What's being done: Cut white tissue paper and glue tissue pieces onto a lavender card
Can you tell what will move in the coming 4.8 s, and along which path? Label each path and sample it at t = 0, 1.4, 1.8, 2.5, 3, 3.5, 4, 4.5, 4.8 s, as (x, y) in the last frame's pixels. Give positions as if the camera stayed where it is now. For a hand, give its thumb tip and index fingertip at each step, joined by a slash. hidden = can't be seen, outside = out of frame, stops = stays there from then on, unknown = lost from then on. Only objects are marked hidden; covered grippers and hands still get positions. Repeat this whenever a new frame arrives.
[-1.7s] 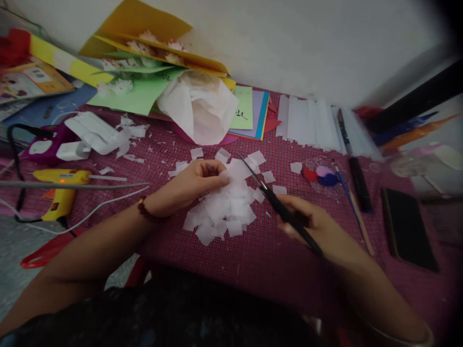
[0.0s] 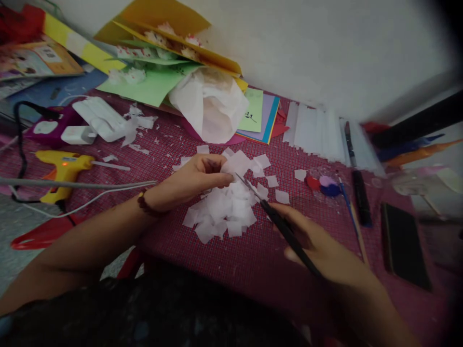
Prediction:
black-handled scissors: (268, 208) (291, 196) (282, 195) (259, 205) (263, 211) (308, 152) (288, 116) stops
pile of white tissue squares: (224, 205) (224, 205) (224, 205) (224, 205) (224, 205) (224, 205) (224, 205) (224, 205) (229, 191)
left hand: (236, 180)/(227, 183) (211, 131)/(208, 154) (161, 111)/(172, 137) (179, 118)/(192, 127) (179, 124)/(181, 130) (182, 126)/(182, 128) (175, 118)/(174, 130) (188, 124)/(187, 130) (242, 216)/(247, 210)
right hand: (277, 251)/(266, 205) (318, 217)/(273, 209) (304, 220)/(268, 209) (273, 230)/(259, 220) (275, 237)/(260, 217) (308, 161)/(308, 150) (274, 133)/(273, 129) (309, 271)/(301, 259) (304, 273)/(292, 263)

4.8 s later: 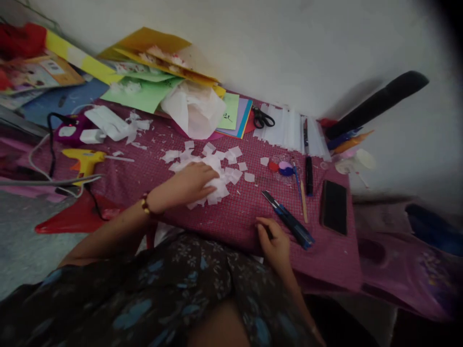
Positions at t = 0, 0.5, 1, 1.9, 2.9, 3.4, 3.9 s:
pile of white tissue squares: (208, 173) (204, 171) (207, 170) (197, 158) (205, 161) (200, 165) (199, 167)
left hand: (215, 187)/(218, 183) (227, 209)/(236, 198) (211, 180)/(202, 183) (229, 171)/(231, 176) (174, 181)/(178, 183) (190, 147)/(195, 146) (231, 161)/(244, 157)
right hand: (261, 225)/(254, 222) (264, 242)/(259, 235) (245, 213)/(238, 207) (246, 214)/(239, 209) (205, 193)/(203, 192) (205, 182)/(203, 177) (268, 164)/(262, 155)

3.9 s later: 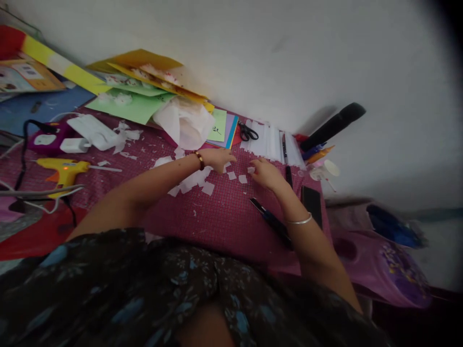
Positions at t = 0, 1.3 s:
left hand: (221, 170)/(232, 167) (157, 134)/(156, 140)
right hand: (254, 173)/(249, 165) (234, 178)/(232, 180)

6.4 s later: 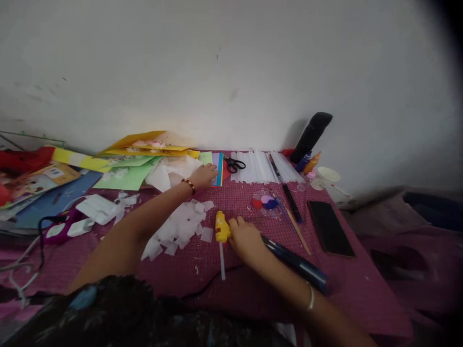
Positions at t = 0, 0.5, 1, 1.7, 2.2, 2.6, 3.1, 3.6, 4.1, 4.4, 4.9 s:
yellow hot glue gun: (221, 227) (220, 233) (220, 233) (220, 233) (220, 233) (220, 233) (220, 233) (220, 233) (220, 233) (220, 228) (144, 228)
lavender card: (216, 164) (216, 164) (207, 167) (222, 161) (239, 153) (254, 200) (222, 196) (231, 172) (292, 140) (277, 156) (247, 201)
light green sheet with writing: (206, 159) (201, 156) (193, 151) (180, 142) hidden hidden hidden hidden (203, 167) stops
left hand: (211, 178)/(216, 176) (195, 165)/(205, 153) (193, 173)/(194, 169) (183, 167)/(189, 150) (219, 157)/(215, 161) (200, 202)/(214, 194) (184, 213)/(200, 212) (206, 216)/(210, 209) (224, 257)/(208, 259) (225, 242)/(214, 241) (149, 244)/(145, 248)
right hand: (231, 235)/(230, 227) (221, 176)/(220, 175) (213, 161)/(214, 163) unknown

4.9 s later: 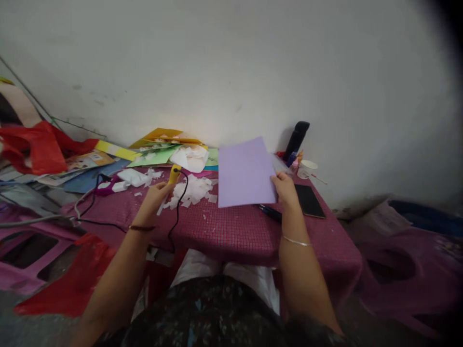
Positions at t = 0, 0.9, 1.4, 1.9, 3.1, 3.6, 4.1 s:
yellow hot glue gun: (174, 175) (188, 177) (224, 197) (276, 172) (283, 191) (271, 179) (267, 170)
lavender card: (245, 173) (231, 201) (229, 198) stops
small white tissue square: hidden hidden hidden (222, 183) (227, 191) (224, 190) hidden
left hand: (177, 183)/(173, 189) (190, 184)/(183, 188) (232, 212)/(229, 211) (222, 224)/(225, 217) (227, 194)/(224, 193) (223, 194)/(226, 198) (223, 195)/(225, 198)
right hand: (271, 177)/(270, 176) (257, 202)/(256, 194) (229, 210)/(225, 198) (262, 180)/(263, 178) (276, 193)/(277, 193) (264, 180)/(265, 181) (260, 169)/(262, 170)

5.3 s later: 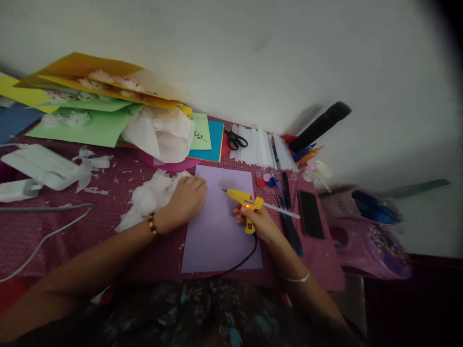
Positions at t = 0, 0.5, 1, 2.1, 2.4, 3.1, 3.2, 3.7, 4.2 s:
yellow hot glue gun: (247, 202) (295, 219) (273, 207) (251, 202) (253, 200) (254, 199) (255, 199) stops
left hand: (205, 194)/(208, 195) (224, 235)/(225, 236) stops
right hand: (240, 207)/(240, 208) (284, 220)/(286, 220) (262, 210)/(264, 210) (241, 204)/(244, 209) (241, 203)/(246, 210) (242, 204)/(247, 209) (243, 205)/(250, 211) stops

